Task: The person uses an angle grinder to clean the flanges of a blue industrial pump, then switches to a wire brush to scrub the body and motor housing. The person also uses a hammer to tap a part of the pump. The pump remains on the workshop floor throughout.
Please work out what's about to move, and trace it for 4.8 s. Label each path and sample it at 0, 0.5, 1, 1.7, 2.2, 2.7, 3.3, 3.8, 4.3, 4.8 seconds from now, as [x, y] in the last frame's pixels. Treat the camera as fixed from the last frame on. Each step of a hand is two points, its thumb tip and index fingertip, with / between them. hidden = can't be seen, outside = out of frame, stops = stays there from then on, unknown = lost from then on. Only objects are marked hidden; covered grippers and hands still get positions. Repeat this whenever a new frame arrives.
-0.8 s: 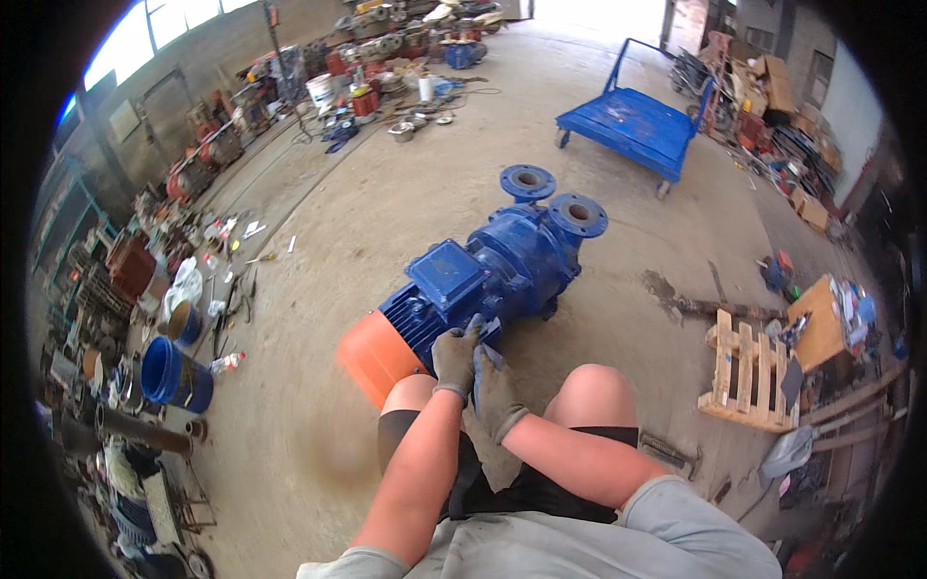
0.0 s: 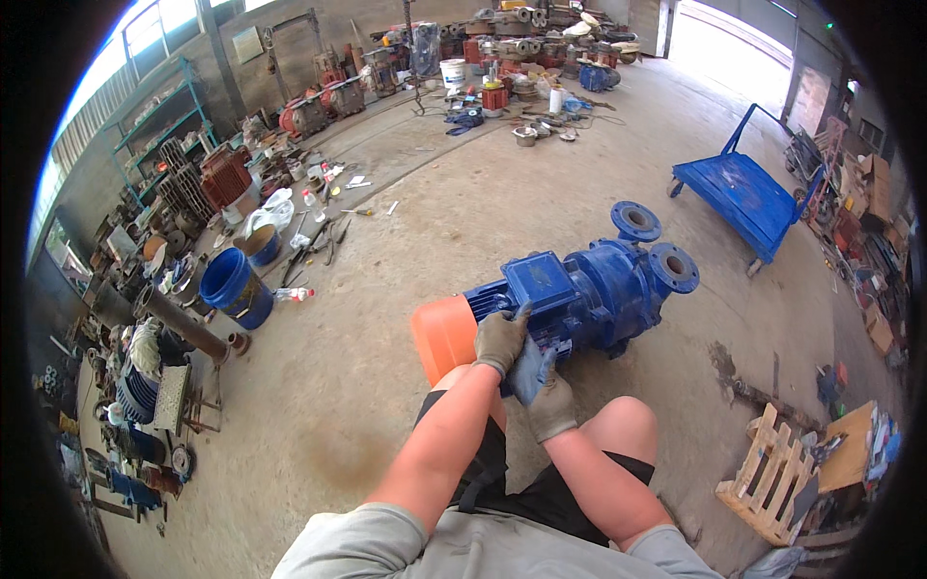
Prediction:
grey work glove: [500, 339] [467, 323] [560, 395] [553, 400] [504, 377] [588, 306] [673, 236] [654, 260] stops
grey work glove: [542, 391] [543, 382] [611, 359] [612, 353] [569, 401] [586, 351] [683, 251] [675, 267] stops
left hand: [530, 304]/[512, 322] [484, 284]/[477, 306] [596, 365]/[595, 361] [567, 396]/[591, 380] [573, 433]/[550, 389] [577, 308]/[569, 299] [640, 228]/[641, 233] [501, 378]/[516, 352] unknown
right hand: [542, 355]/[519, 347] [529, 370]/[523, 359] [594, 328]/[582, 336] [596, 326]/[598, 331] [537, 369]/[516, 361] [606, 351]/[598, 338] [558, 369]/[550, 373] [576, 383]/[572, 384] [598, 497]/[589, 499] outside

